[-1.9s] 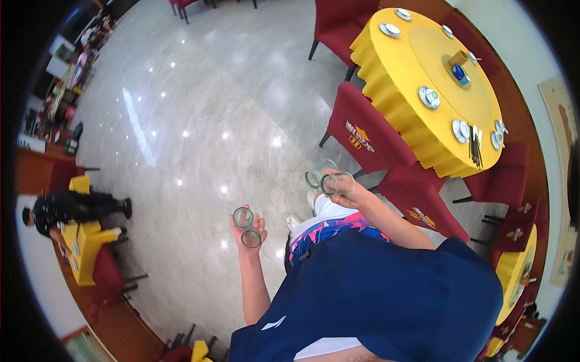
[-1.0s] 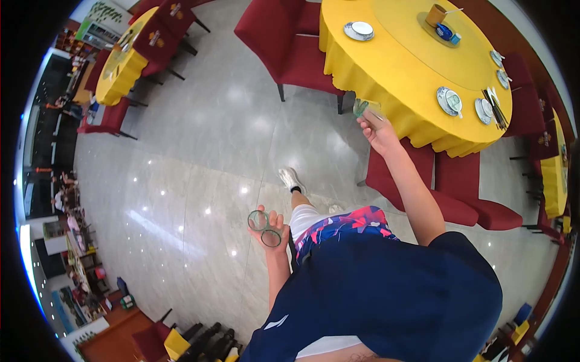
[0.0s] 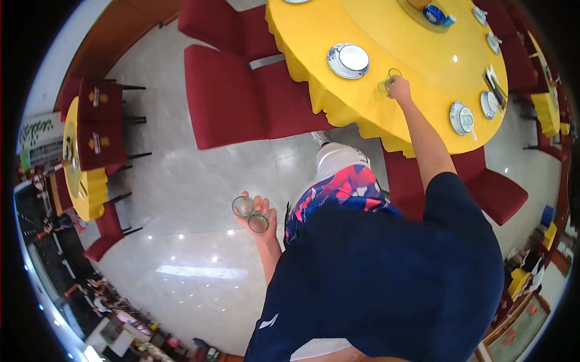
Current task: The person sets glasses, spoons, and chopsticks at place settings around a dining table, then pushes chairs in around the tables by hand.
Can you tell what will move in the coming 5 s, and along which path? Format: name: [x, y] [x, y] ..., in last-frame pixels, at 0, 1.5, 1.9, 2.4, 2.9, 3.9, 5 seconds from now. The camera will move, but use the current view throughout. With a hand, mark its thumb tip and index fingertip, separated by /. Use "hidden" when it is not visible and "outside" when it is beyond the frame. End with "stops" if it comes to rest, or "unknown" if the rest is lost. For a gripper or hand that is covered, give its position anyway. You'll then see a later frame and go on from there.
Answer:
clear drinking glass: [386, 87] [377, 75] [360, 53] stops
clear drinking glass: [394, 76] [389, 61] [389, 61] [389, 61] [389, 65] [243, 49] outside
clear drinking glass: [243, 206] [270, 65] [263, 77] [258, 95] [246, 98] [143, 193] [121, 48]
clear drinking glass: [258, 223] [273, 83] [268, 96] [267, 115] [255, 118] [149, 205] [118, 58]
left hand: [233, 209]/[244, 194] [260, 60]/[280, 57] [250, 73]/[271, 67] [246, 93]/[265, 84] [233, 96]/[253, 86] [141, 198]/[144, 187] [119, 48]/[125, 43]
right hand: [387, 86]/[389, 85] [370, 71]/[382, 69] [356, 55]/[363, 43] [354, 59]/[357, 46] [390, 69]/[392, 60] [244, 45]/[247, 43] outside

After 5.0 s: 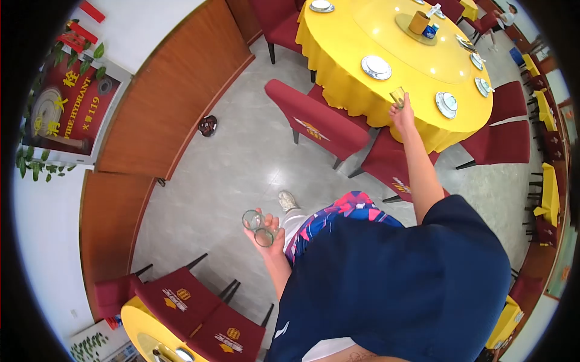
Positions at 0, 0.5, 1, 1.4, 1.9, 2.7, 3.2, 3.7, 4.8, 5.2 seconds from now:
clear drinking glass: [398, 97] [374, 87] [380, 65] stops
clear drinking glass: [252, 220] [187, 176] [189, 96] [207, 45] [250, 23] outside outside [323, 3] stops
clear drinking glass: [264, 237] [192, 191] [185, 108] [198, 54] [239, 27] outside outside outside outside outside
left hand: [244, 223]/[256, 209] [180, 177]/[190, 165] [182, 93]/[196, 88] [203, 41]/[215, 41] [248, 16]/[254, 20] outside outside outside outside outside
right hand: [408, 92]/[396, 97] [373, 81]/[384, 87] [373, 63]/[385, 64] [374, 64]/[385, 63] [298, 17]/[311, 16] outside outside [318, 2]/outside [262, 30]/[266, 34] [254, 53]/[256, 59]

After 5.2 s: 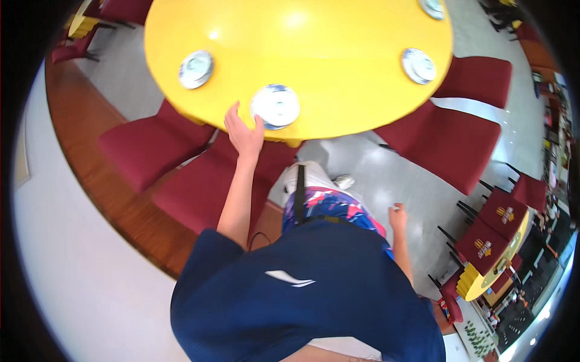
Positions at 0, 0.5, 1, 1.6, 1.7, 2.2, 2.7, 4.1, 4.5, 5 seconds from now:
left hand: [257, 116]/[238, 104] [424, 202]/[427, 191] [478, 211]/[479, 208] [499, 193]/[503, 179] [504, 186]/[508, 172] [529, 164]/[530, 144] [532, 105]/[532, 99] unknown
right hand: [390, 208]/[396, 204] [425, 217]/[426, 213] [444, 225]/[442, 222] [500, 208]/[504, 204] [504, 196]/[507, 190] [534, 165]/[535, 159] [535, 114]/[539, 103] unknown

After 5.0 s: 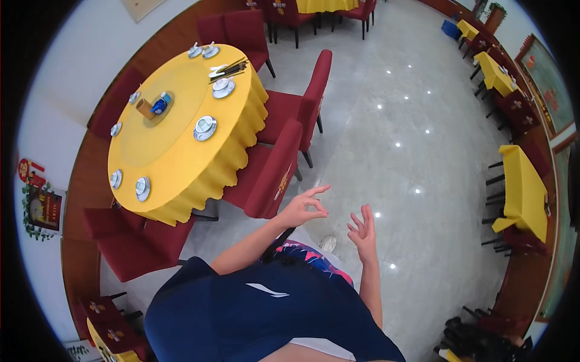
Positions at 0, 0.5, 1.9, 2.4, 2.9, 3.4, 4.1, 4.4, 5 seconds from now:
left hand: [324, 215]/[326, 210] [373, 141]/[371, 127] [330, 33]/[333, 36] [286, 34]/[288, 35] [266, 41]/[266, 43] [218, 63]/[214, 69] [213, 70]/[206, 75] [212, 71]/[206, 75] [213, 67]/[210, 72]
right hand: [351, 228]/[362, 208] [388, 143]/[393, 125] [349, 29]/[348, 29] [308, 21]/[307, 23] [267, 26]/[265, 29] [252, 24]/[252, 27] [245, 32]/[245, 34] [220, 54]/[220, 57] [219, 71]/[217, 70]

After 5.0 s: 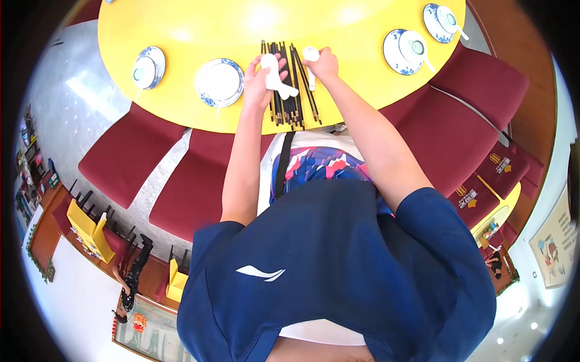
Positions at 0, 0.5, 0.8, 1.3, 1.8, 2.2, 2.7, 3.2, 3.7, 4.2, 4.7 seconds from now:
white ceramic spoon: [311, 62] [315, 63] [357, 94] [392, 151] [334, 200] [294, 257] [250, 267] [189, 277] [151, 265] [130, 243] [84, 202]
bunch of white ceramic spoons: [274, 76] [307, 155] [325, 158] [368, 155] [339, 212] [303, 261] [260, 268] [204, 278] [164, 273] [127, 247] [90, 217]
left hand: [268, 65]/[264, 55] [312, 135]/[310, 131] [314, 128]/[327, 137] [359, 141]/[365, 140] [322, 211]/[316, 205] [281, 264]/[281, 260] [244, 271]/[244, 268] [193, 282]/[194, 280] [154, 271]/[155, 269] [122, 249]/[120, 242] [82, 213]/[83, 209]
right hand: [303, 62]/[320, 54] [318, 57]/[323, 53] [348, 96]/[345, 88] [382, 157]/[380, 150] [326, 210]/[326, 195] [289, 262]/[287, 252] [250, 271]/[246, 264] [187, 277]/[188, 275] [150, 266]/[150, 263] [128, 242]/[127, 240] [81, 201]/[83, 200]

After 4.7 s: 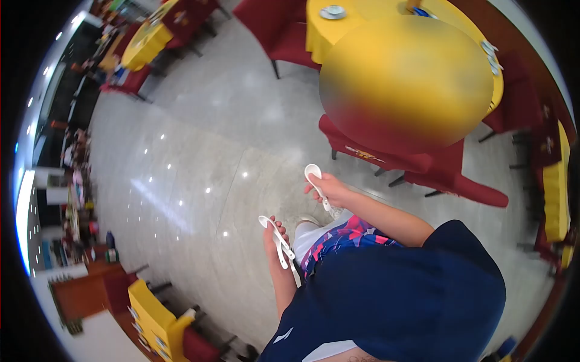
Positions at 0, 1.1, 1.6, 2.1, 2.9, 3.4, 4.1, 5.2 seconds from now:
white ceramic spoon: [315, 178] [310, 40] [342, 16] [331, 12] stops
white ceramic spoon: hidden hidden hidden hidden [193, 6] outside outside outside
bunch of white ceramic spoons: [278, 241] [219, 70] [228, 30] [232, 22] [195, 24] [211, 8] outside outside
left hand: [267, 223]/[271, 218] [222, 60]/[227, 63] [230, 23]/[234, 26] [236, 16]/[240, 19] [200, 15]/[203, 17] [215, 3]/[219, 5] outside outside
right hand: [310, 174]/[306, 180] [304, 39]/[305, 46] [336, 16]/[337, 20] [325, 9]/[331, 14] [202, 14]/[204, 18] outside outside outside

